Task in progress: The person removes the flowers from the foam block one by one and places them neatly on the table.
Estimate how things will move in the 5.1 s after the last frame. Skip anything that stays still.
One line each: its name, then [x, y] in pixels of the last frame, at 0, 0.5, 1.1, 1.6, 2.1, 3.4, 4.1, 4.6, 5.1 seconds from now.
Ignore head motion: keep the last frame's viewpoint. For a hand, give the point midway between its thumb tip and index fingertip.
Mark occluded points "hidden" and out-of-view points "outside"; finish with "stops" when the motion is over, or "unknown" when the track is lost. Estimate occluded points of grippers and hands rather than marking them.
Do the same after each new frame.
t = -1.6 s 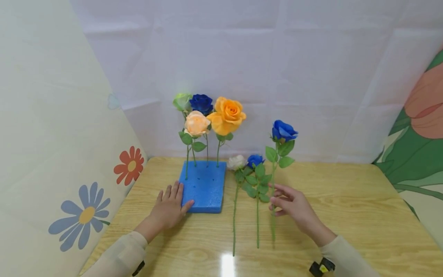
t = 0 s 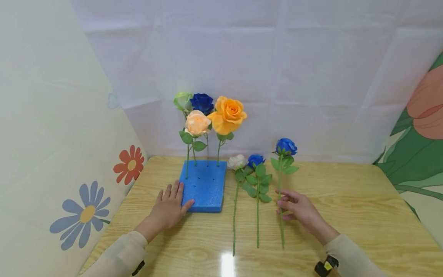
blue artificial rose: [281, 170] [276, 174] [272, 178] stops
right hand: [262, 194] [260, 197] [256, 199] [255, 200] [255, 200] [242, 192] [219, 180] [202, 174] [190, 166]

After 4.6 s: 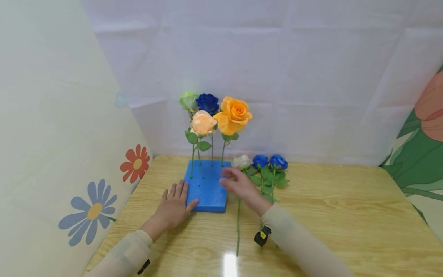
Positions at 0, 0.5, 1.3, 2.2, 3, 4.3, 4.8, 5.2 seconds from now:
peach artificial rose: [195, 142] [195, 142] [195, 142] [195, 143] [191, 141] [213, 155] [231, 160] [246, 162]
right hand: [207, 174] [194, 166] [183, 159] [175, 160] [173, 158] [201, 174] [218, 178] [232, 183]

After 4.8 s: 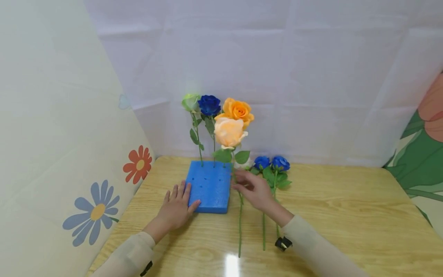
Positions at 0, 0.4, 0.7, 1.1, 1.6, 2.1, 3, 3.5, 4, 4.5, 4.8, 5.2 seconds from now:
peach artificial rose: [233, 161] [248, 163] [261, 163] [276, 162] [289, 166] [297, 171] [301, 179] [301, 184] [300, 187] stops
right hand: [220, 179] [234, 184] [246, 184] [258, 185] [271, 189] [280, 192] [285, 198] [286, 202] stops

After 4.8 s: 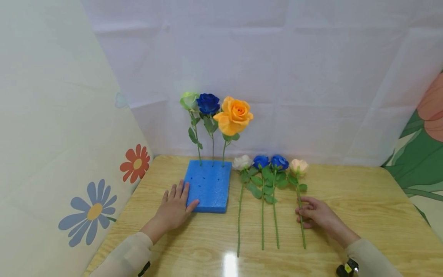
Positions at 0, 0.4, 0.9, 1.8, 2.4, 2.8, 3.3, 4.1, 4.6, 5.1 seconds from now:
right hand: [284, 203] [283, 202] [283, 201] [267, 191] [251, 177] [240, 171] [230, 165] [215, 154] [210, 149] [208, 148]

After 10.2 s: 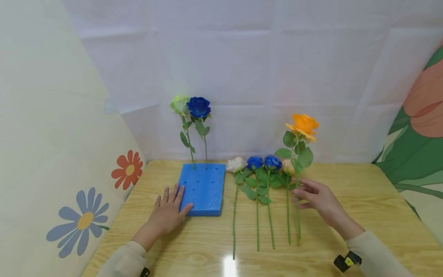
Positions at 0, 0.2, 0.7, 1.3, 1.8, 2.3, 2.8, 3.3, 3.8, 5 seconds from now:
large orange artificial rose: [298, 158] [301, 161] [309, 167] [311, 173] [312, 177] [314, 181] [313, 184] [312, 188] [312, 191] [311, 178]
right hand: [280, 184] [284, 185] [291, 189] [295, 195] [297, 199] [298, 202] [298, 204] [296, 207] [298, 208] [285, 187]

